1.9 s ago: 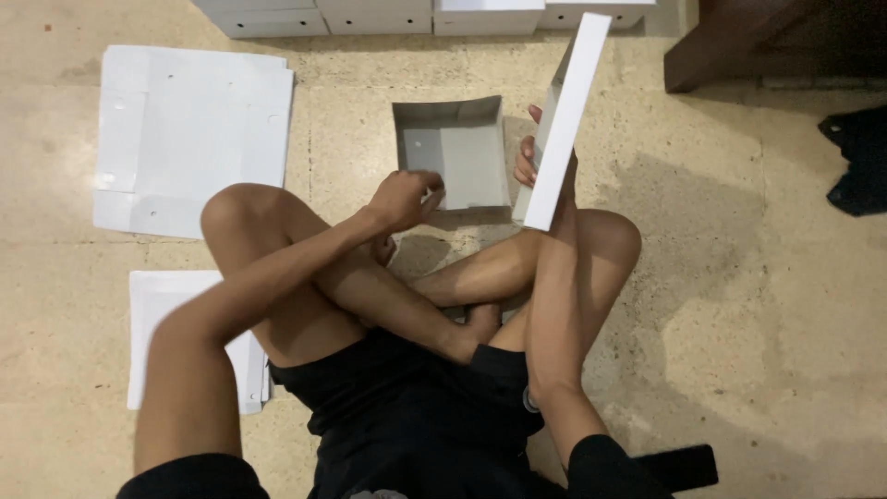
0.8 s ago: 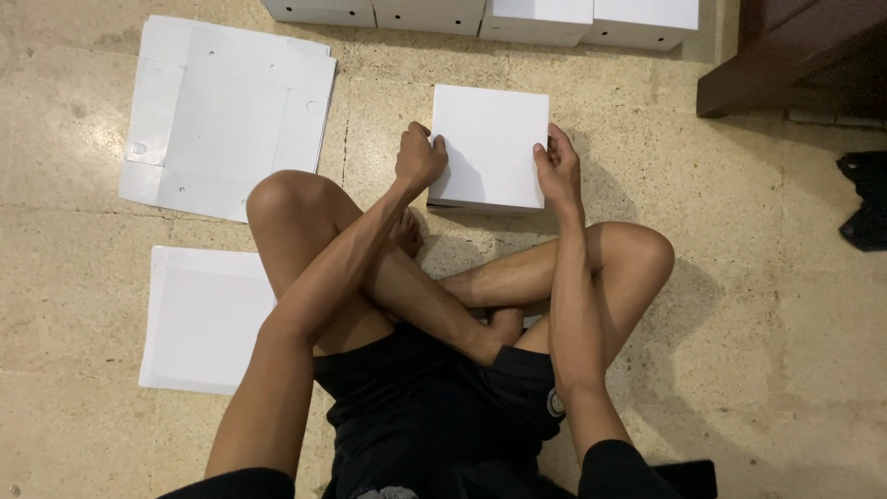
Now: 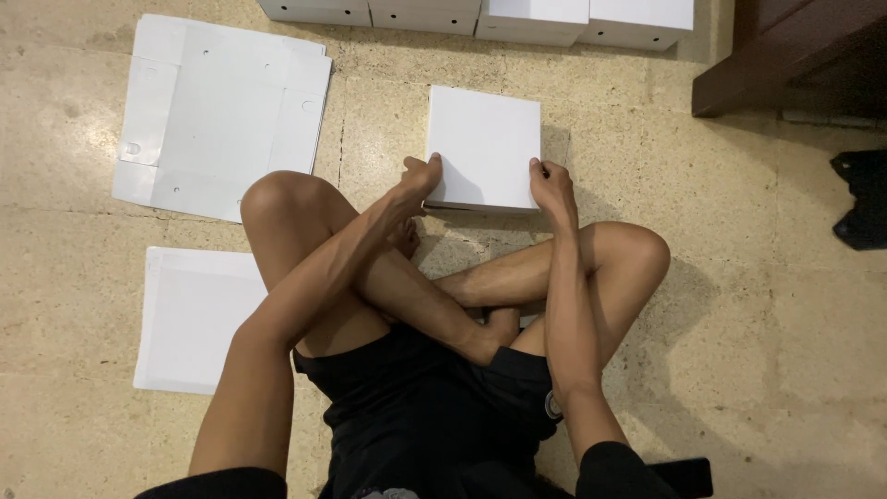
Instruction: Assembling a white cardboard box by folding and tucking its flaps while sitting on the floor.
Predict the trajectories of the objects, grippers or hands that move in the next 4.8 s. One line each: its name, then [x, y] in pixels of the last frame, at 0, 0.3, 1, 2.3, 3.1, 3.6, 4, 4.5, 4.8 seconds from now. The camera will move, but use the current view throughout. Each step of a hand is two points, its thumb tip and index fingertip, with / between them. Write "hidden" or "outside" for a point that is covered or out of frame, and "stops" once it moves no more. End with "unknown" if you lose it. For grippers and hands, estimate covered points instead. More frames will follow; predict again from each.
white cardboard box lid: [484, 147] [483, 125] [488, 130] [464, 120] [456, 136] [472, 138] [478, 133] [483, 131] [488, 129]
white cardboard box base with holes: [482, 158] [482, 141] [487, 142] [464, 131] [456, 146] [472, 148] [478, 143] [483, 141] [488, 139]
left hand: [440, 155]/[416, 167] [433, 140]/[425, 152] [437, 157]/[428, 162] [447, 155]/[408, 133] [426, 140]/[367, 129] [451, 150]/[411, 125] [440, 154]/[420, 133] [447, 155]/[424, 127] [455, 158]/[428, 124]
right hand: [535, 160]/[530, 176] [535, 154]/[532, 157] [537, 158]/[544, 158] [519, 153]/[540, 145] [510, 186]/[508, 200] [524, 161]/[532, 167] [534, 163]/[537, 182] [500, 169]/[522, 141] [477, 157]/[493, 128]

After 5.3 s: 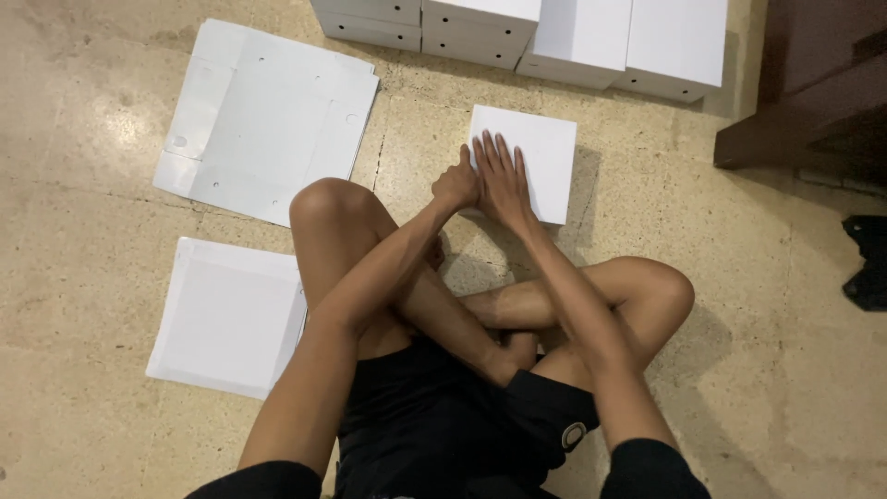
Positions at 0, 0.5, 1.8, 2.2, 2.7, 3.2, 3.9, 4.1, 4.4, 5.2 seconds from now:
left hand: [477, 174]/[463, 147] [475, 176]/[465, 143] [486, 157]/[467, 141] [478, 175]/[467, 141] stops
right hand: [476, 171]/[473, 138] [524, 158]/[547, 132] [479, 146]/[488, 117] [520, 164]/[532, 136] [480, 169]/[482, 135] [522, 160]/[539, 130] [481, 198]/[484, 167] [517, 181]/[530, 153] [525, 138]/[554, 117] [562, 171]/[579, 181]

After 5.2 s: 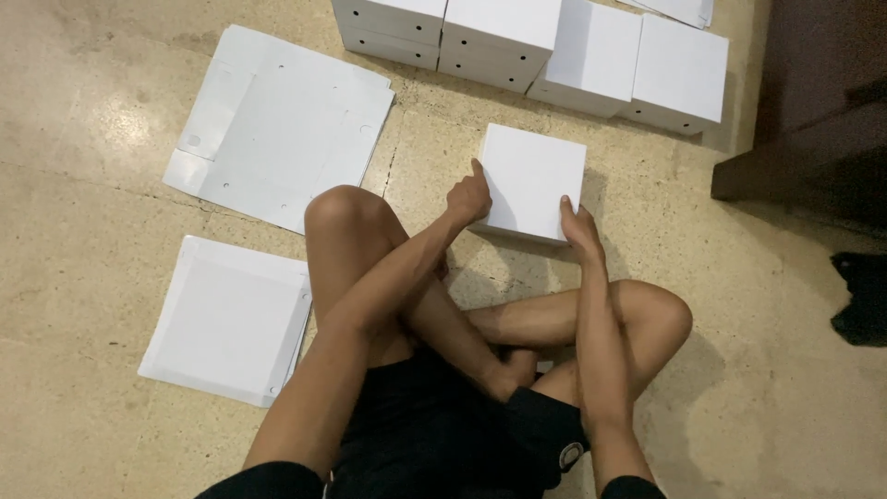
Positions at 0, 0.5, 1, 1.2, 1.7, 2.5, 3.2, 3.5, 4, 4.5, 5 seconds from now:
white cardboard box lid: [531, 182] [531, 170] [533, 163] [542, 151] [522, 152] [522, 145] [494, 156] [488, 152] [485, 152] [484, 143] [483, 140]
white cardboard box base with holes: [528, 193] [527, 185] [530, 178] [539, 166] [540, 161] [545, 151] [534, 167] [538, 159] [533, 166] [537, 158] [539, 154]
left hand: [484, 190]/[471, 162] [499, 160]/[472, 145] [487, 153]/[471, 149] [516, 155]/[484, 117] [543, 179]/[508, 132] [544, 171]/[518, 120] [533, 160]/[497, 151] [522, 143]/[491, 139] [508, 147]/[484, 133] [510, 136]/[476, 133] [506, 140]/[476, 141]
right hand: [563, 195]/[577, 205] [573, 180]/[570, 189] [566, 181]/[571, 180] [585, 183]/[574, 176] [560, 177]/[570, 169] [565, 183]/[556, 153] [555, 176]/[571, 166] [580, 165]/[579, 174] [578, 169]/[577, 185] [577, 173]/[561, 189] [582, 174]/[573, 171]

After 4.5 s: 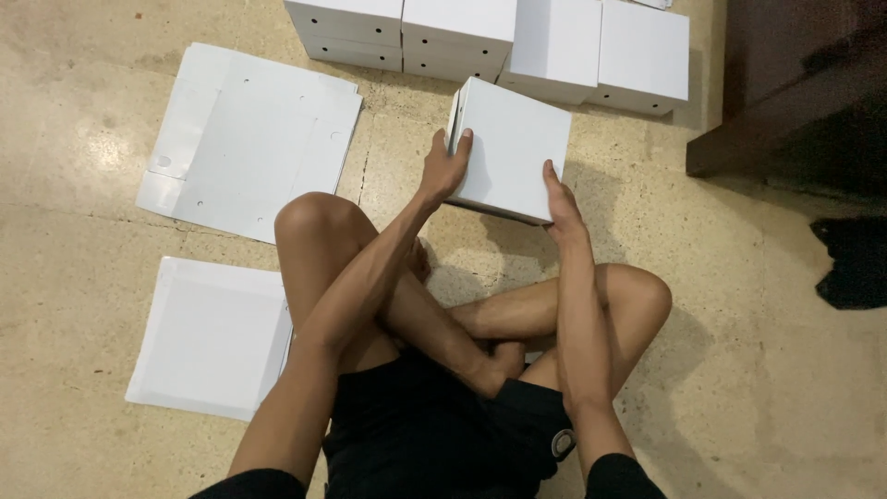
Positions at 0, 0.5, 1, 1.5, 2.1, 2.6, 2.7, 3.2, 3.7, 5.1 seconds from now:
white cardboard box lid: [456, 139] [456, 136] [473, 156] [482, 159] [456, 122] [533, 122] [515, 121] [504, 142] [512, 148] [494, 127]
white cardboard box base with holes: [510, 150] [512, 145] [522, 165] [524, 175] [513, 124] [505, 128] [493, 130] [485, 146] [502, 151] [484, 134]
left hand: [480, 129]/[448, 130] [475, 134]/[449, 137] [510, 171]/[475, 162] [512, 177]/[478, 166] [489, 140]/[451, 133] [497, 140]/[488, 140] [501, 146]/[491, 145] [498, 155]/[465, 152] [484, 148]/[461, 137] [474, 132]/[441, 130]
right hand: [550, 161]/[539, 179] [557, 161]/[549, 160] [540, 171]/[573, 154] [525, 168]/[538, 142] [555, 162]/[545, 163] [492, 180]/[546, 148] [483, 187]/[532, 149] [503, 174]/[504, 148] [546, 152]/[546, 169] [544, 157]/[541, 170]

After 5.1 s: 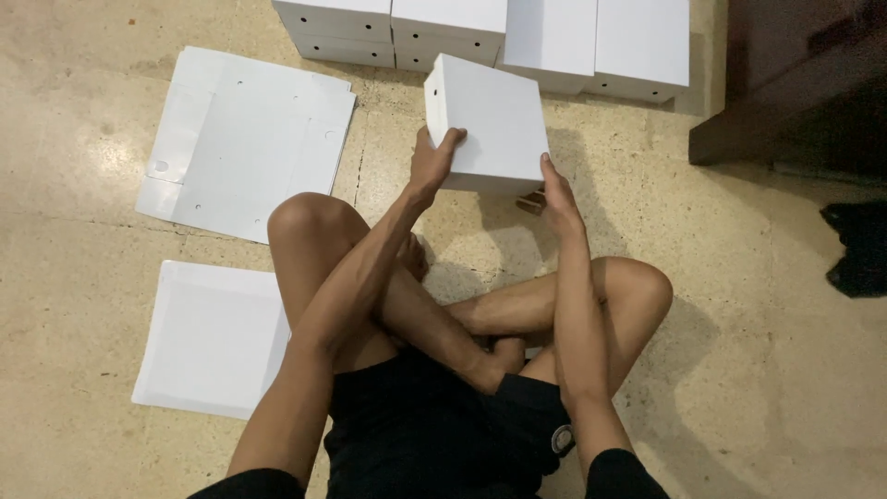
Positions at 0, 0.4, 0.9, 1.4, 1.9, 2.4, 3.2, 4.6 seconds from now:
white cardboard box lid: [493, 121] [563, 103] [627, 76] [589, 47] [562, 67] [562, 69] [549, 32] [549, 32]
white cardboard box base with holes: [484, 129] [551, 113] [616, 90] [585, 57] [562, 73] [559, 76] [541, 51] [541, 51]
left hand: [471, 127]/[439, 126] [497, 145]/[485, 136] [483, 263]/[487, 190] [486, 268]/[488, 194] [491, 272]/[490, 199] [492, 273]/[491, 200] [493, 262]/[491, 191] unknown
right hand: [544, 150]/[543, 163] [616, 146]/[601, 162] [678, 126]/[658, 129] [640, 51]/[621, 69] [616, 58]/[610, 71] [609, 59]/[619, 76] [565, 127]/[566, 134] [330, 176]/[334, 127]

